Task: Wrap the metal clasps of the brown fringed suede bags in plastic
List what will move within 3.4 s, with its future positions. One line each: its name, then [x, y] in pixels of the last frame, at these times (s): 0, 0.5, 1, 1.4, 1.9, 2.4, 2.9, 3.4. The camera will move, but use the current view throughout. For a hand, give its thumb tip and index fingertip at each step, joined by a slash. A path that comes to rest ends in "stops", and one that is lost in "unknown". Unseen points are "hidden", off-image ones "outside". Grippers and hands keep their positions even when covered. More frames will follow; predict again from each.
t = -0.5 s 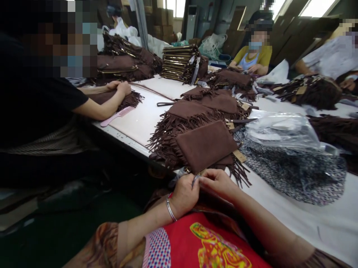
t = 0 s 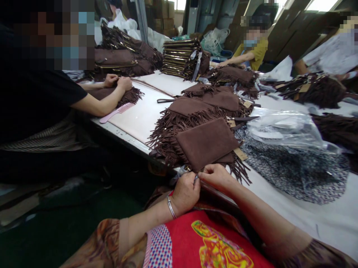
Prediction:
brown fringed suede bag: [207, 144] [210, 145] [213, 147] [212, 148] [213, 152] [214, 155] [216, 154] [218, 154]
clear plastic sleeve: [196, 178] [197, 176] [200, 179] [202, 181] [206, 185] [222, 203] [212, 186] hidden
left hand: [197, 178]/[199, 184] [198, 178]/[197, 184] [203, 177]/[202, 184] [205, 179]/[205, 189] [214, 192]/[210, 206] [213, 188]/[209, 192] [207, 188]/[208, 196] [209, 204]/[214, 198]
right hand: [201, 174]/[206, 180] [201, 174]/[206, 181] [205, 180]/[203, 185] [205, 183]/[205, 187] [209, 183]/[210, 189] [214, 188]/[215, 192] [211, 188]/[212, 192] [212, 190]/[209, 192]

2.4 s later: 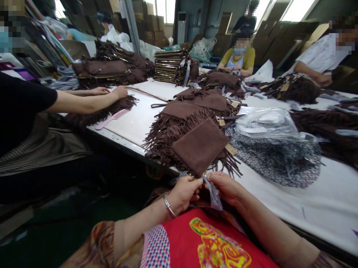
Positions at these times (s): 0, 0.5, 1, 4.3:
brown fringed suede bag: [200, 147] [201, 147] [200, 147] [210, 99]
clear plastic sleeve: [213, 194] [204, 179] hidden hidden
left hand: [205, 180]/[202, 185] [200, 181]/[201, 189] [202, 195]/[207, 190] [210, 116]/[211, 119]
right hand: [206, 180]/[207, 184] [204, 181]/[205, 185] [204, 183]/[202, 185] [241, 176]/[236, 178]

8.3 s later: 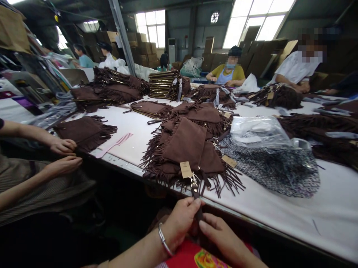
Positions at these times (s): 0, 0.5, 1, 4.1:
brown fringed suede bag: [186, 143] [188, 143] [190, 143] [199, 142]
left hand: [201, 199]/[202, 206] [198, 188]/[197, 194] [194, 157]/[190, 157] [215, 189]/[207, 193]
right hand: [201, 221]/[196, 226] [197, 226]/[199, 235] [200, 226]/[202, 235] [279, 186]/[282, 190]

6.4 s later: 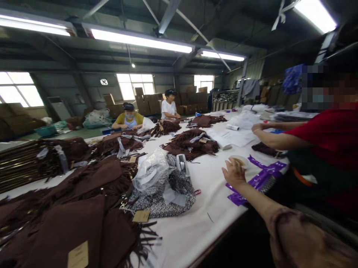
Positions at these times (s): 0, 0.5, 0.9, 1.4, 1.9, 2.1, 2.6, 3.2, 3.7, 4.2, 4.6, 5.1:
roll of tape: [238, 163] hidden hidden hidden [194, 245] [194, 245] [194, 245] hidden hidden hidden hidden hidden

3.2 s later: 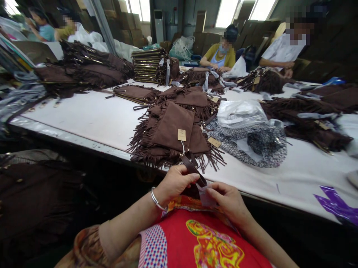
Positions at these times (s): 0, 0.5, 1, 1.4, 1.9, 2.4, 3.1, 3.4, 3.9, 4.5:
left hand: [200, 175]/[198, 176] [199, 174]/[199, 173] [200, 175]/[200, 174] [198, 174]/[198, 174] [199, 175]/[199, 174] [200, 177]/[200, 175] [201, 181]/[201, 179] [203, 185]/[204, 183] [188, 158]/[190, 161] [187, 155]/[187, 161]
right hand: [207, 190]/[205, 192] [207, 191]/[205, 193] [207, 192]/[204, 192] [207, 192]/[204, 193] [207, 192]/[207, 195] [207, 193]/[206, 195] [206, 192]/[204, 190] [204, 191]/[202, 187] [206, 190]/[202, 190] [193, 172]/[194, 172]

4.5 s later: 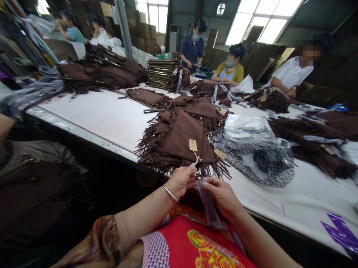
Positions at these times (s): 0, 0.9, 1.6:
clear plastic sleeve: [210, 205] [207, 197] [197, 193]
left hand: [197, 165]/[195, 170] [198, 172]/[199, 175] [190, 168]/[194, 169]
right hand: [203, 182]/[202, 182] [198, 167]/[197, 165] [198, 169]/[200, 169]

